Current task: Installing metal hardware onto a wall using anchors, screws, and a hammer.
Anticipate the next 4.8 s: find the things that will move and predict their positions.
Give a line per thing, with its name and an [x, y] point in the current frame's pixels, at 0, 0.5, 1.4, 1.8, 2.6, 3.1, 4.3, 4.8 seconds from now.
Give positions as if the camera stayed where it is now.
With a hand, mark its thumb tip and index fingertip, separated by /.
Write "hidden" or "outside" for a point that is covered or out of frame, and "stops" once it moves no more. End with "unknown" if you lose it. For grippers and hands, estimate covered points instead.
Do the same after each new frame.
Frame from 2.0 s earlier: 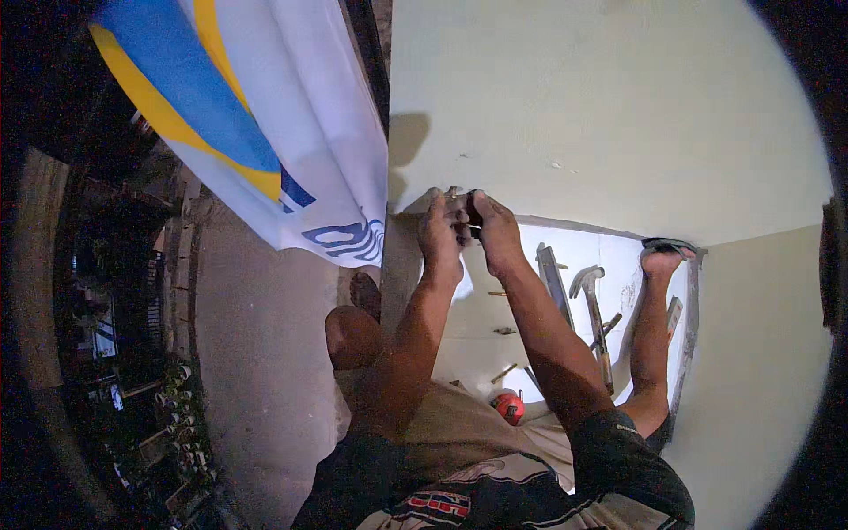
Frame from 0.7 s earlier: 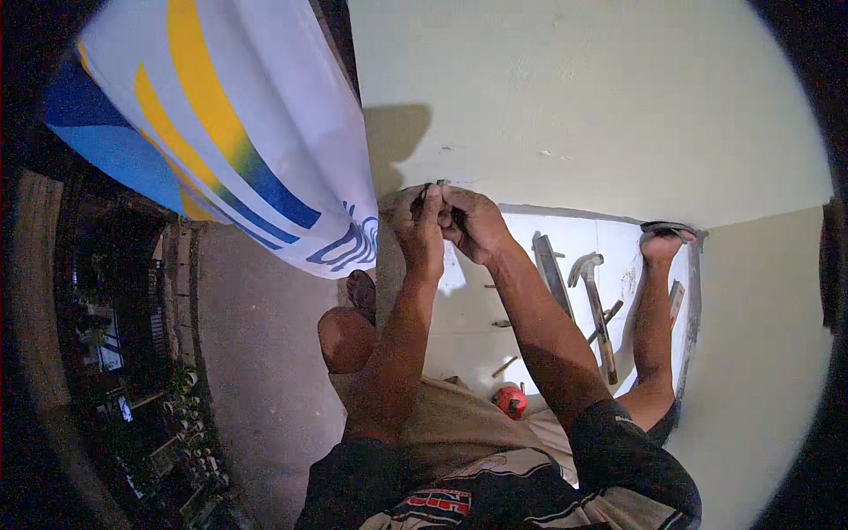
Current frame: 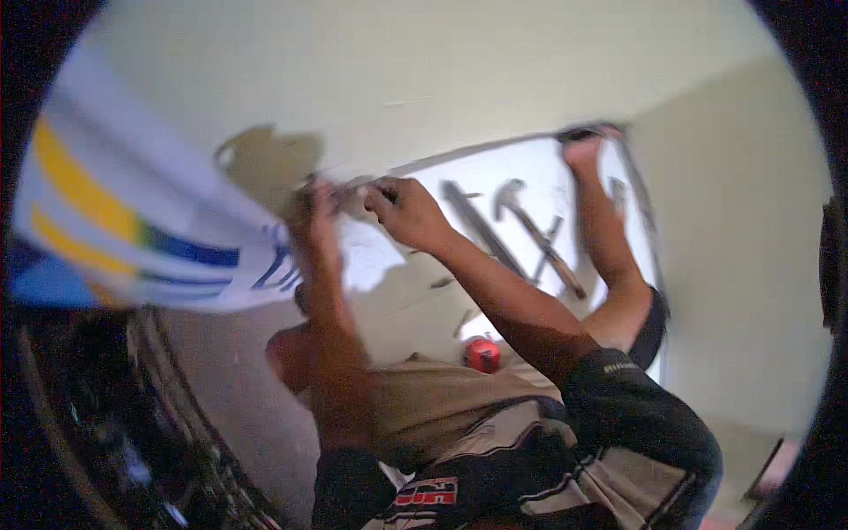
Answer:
T-handle socket wrench: [543, 258] [543, 258] [543, 258] [543, 258] [645, 210] [396, 281] [372, 273] [371, 275]
claw hammer with wooden handle: [535, 233] [542, 235] [578, 220] [578, 232] stops
left hand: [319, 184]/[331, 185] [425, 226]/[427, 235] [492, 287]/[488, 287] [475, 269]/[464, 266] [519, 295]/[504, 289] [344, 202]/[349, 190] [333, 197]/[332, 182] [326, 194]/[332, 178]
right hand: [376, 189]/[384, 192] [555, 254]/[562, 261] [566, 245]/[574, 249] [551, 252]/[553, 260] [633, 192]/[632, 179] [391, 244]/[368, 257] [416, 304]/[388, 351] [387, 359]/[404, 303]

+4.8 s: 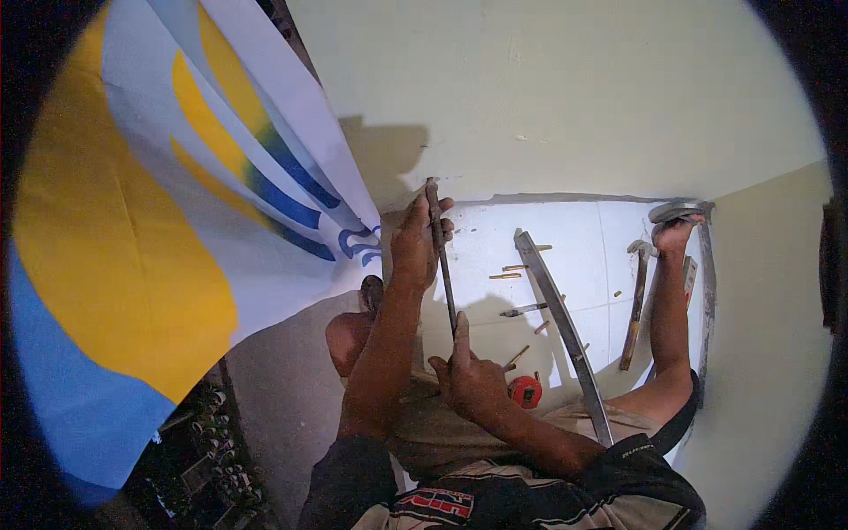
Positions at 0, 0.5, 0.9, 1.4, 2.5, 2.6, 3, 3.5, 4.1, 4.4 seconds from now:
left hand: [426, 201]/[433, 188] [429, 200]/[436, 185] [450, 210]/[446, 197] [440, 204]/[437, 194] [437, 197]/[442, 187] [438, 196]/[441, 184] [441, 197]/[441, 186] stops
right hand: [437, 366]/[469, 319] [452, 397]/[456, 341] [458, 378]/[469, 338] [471, 352]/[449, 348] [473, 340]/[454, 340] [486, 337]/[457, 345] [468, 406]/[471, 382] [465, 387]/[472, 344] [494, 365]/[488, 379] [486, 376]/[477, 376]

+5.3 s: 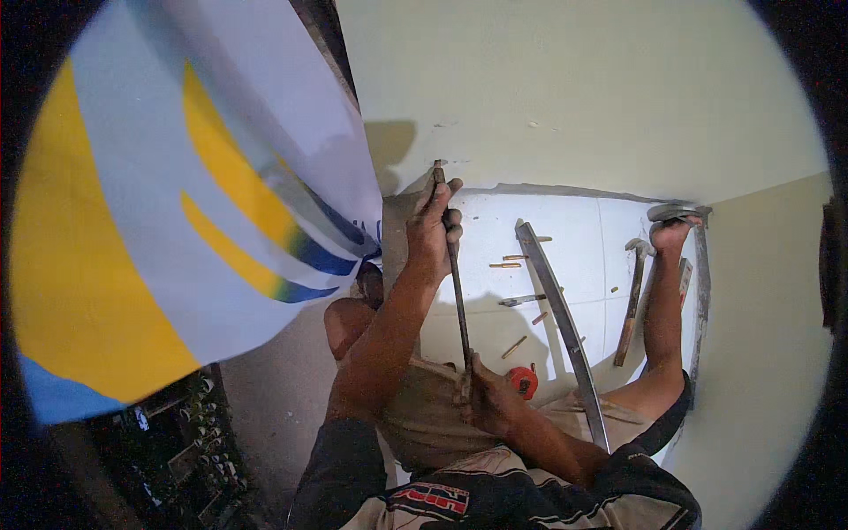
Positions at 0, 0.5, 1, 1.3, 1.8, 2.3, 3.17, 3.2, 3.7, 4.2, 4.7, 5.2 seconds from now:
T-handle socket wrench: [456, 276] [461, 272] [462, 273] [476, 270] [450, 272] [453, 272] [453, 276] [453, 276] [451, 271] [457, 274] [462, 268] [464, 268]
right hand: [482, 354]/[464, 376] [480, 357]/[463, 362] [482, 373]/[492, 356] [505, 341]/[486, 345] [462, 375]/[458, 376] [448, 378]/[449, 366] [472, 342]/[443, 375] [469, 342]/[435, 377] [450, 385]/[464, 357] [488, 347]/[464, 372] [471, 351]/[470, 325] [474, 348]/[457, 326]

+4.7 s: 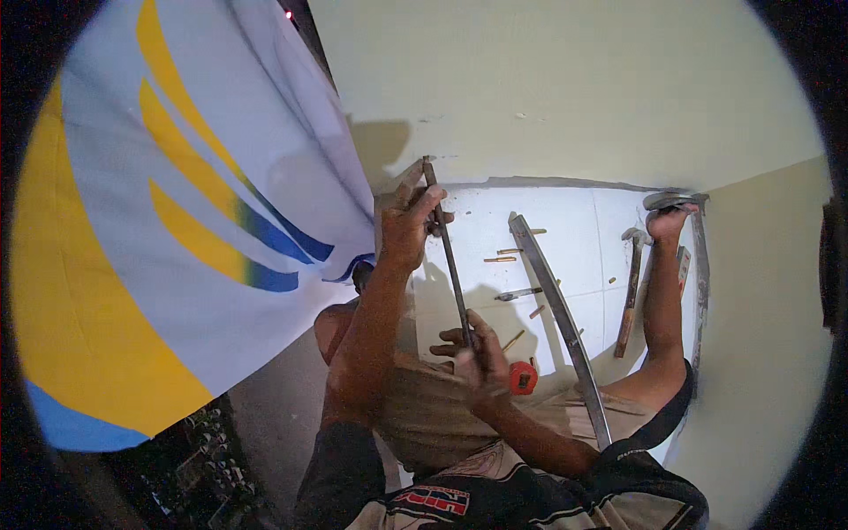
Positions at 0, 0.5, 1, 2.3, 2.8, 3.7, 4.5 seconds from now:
left hand: [437, 192]/[428, 168] [432, 186]/[429, 168] [436, 184]/[446, 178] [418, 172]/[438, 178] stops
right hand: [464, 348]/[463, 322] [467, 345]/[451, 324] [474, 393]/[486, 333] [467, 365]/[480, 320] [471, 370]/[480, 318] [470, 367]/[479, 316] [473, 297]/[468, 303]

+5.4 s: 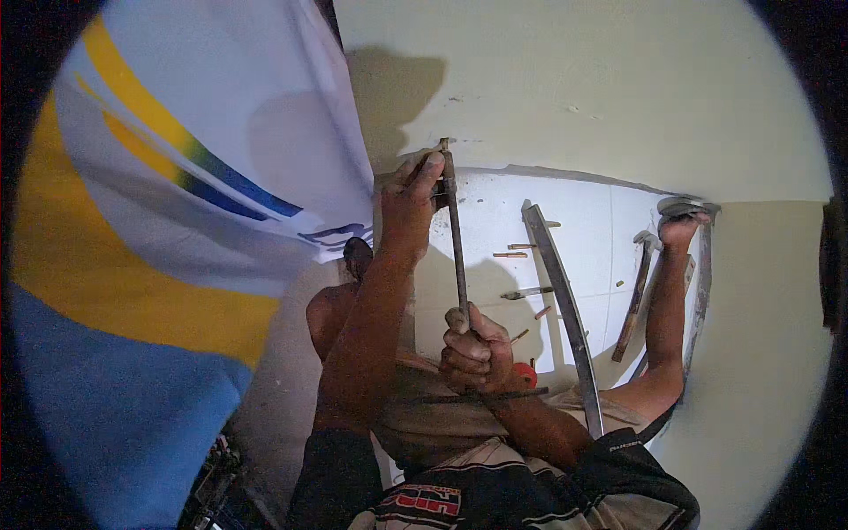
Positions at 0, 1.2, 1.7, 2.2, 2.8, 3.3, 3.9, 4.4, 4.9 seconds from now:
T-handle socket wrench: [458, 261] [448, 260] [493, 279] [475, 276] [474, 276] [470, 277] [488, 274] [496, 249] [497, 253]
left hand: [435, 157]/[445, 162] [462, 322]/[445, 296] [443, 294]/[455, 291] [451, 151]/[429, 155] [450, 148]/[441, 151] [428, 151]/[444, 161] [420, 153]/[430, 158] [436, 150]/[444, 152] [437, 152]/[445, 152]
right hand: [477, 306]/[463, 327] [464, 292]/[438, 307] [494, 303]/[480, 303] [470, 302]/[464, 301] [470, 303]/[465, 300] [469, 303]/[464, 303] [492, 306]/[486, 292] [512, 286]/[514, 256] [507, 283]/[509, 252]

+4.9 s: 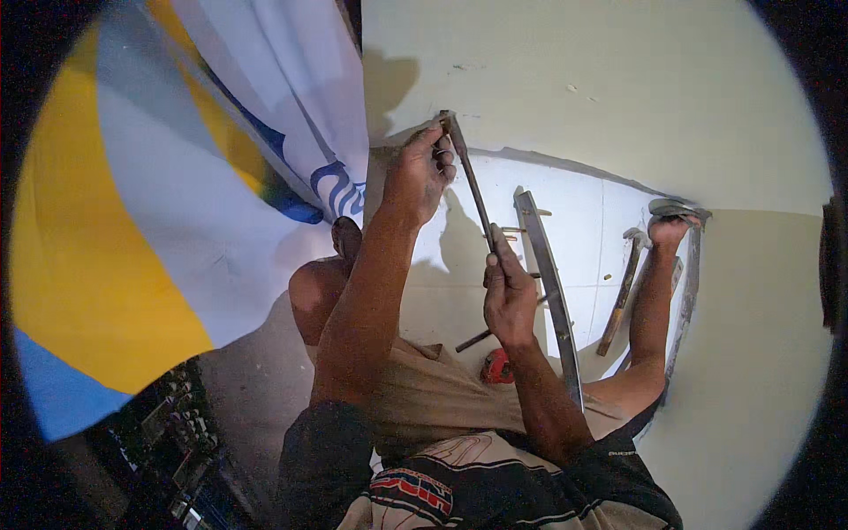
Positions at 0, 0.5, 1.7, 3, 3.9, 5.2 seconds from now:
T-handle socket wrench: [488, 232] [494, 252] [483, 244] [480, 235] [473, 232] [447, 235]
right hand: [496, 262]/[500, 232] [496, 281]/[499, 258] [487, 277]/[486, 254] [485, 272]/[487, 247] [481, 270]/[482, 246] [453, 271]/[443, 252]

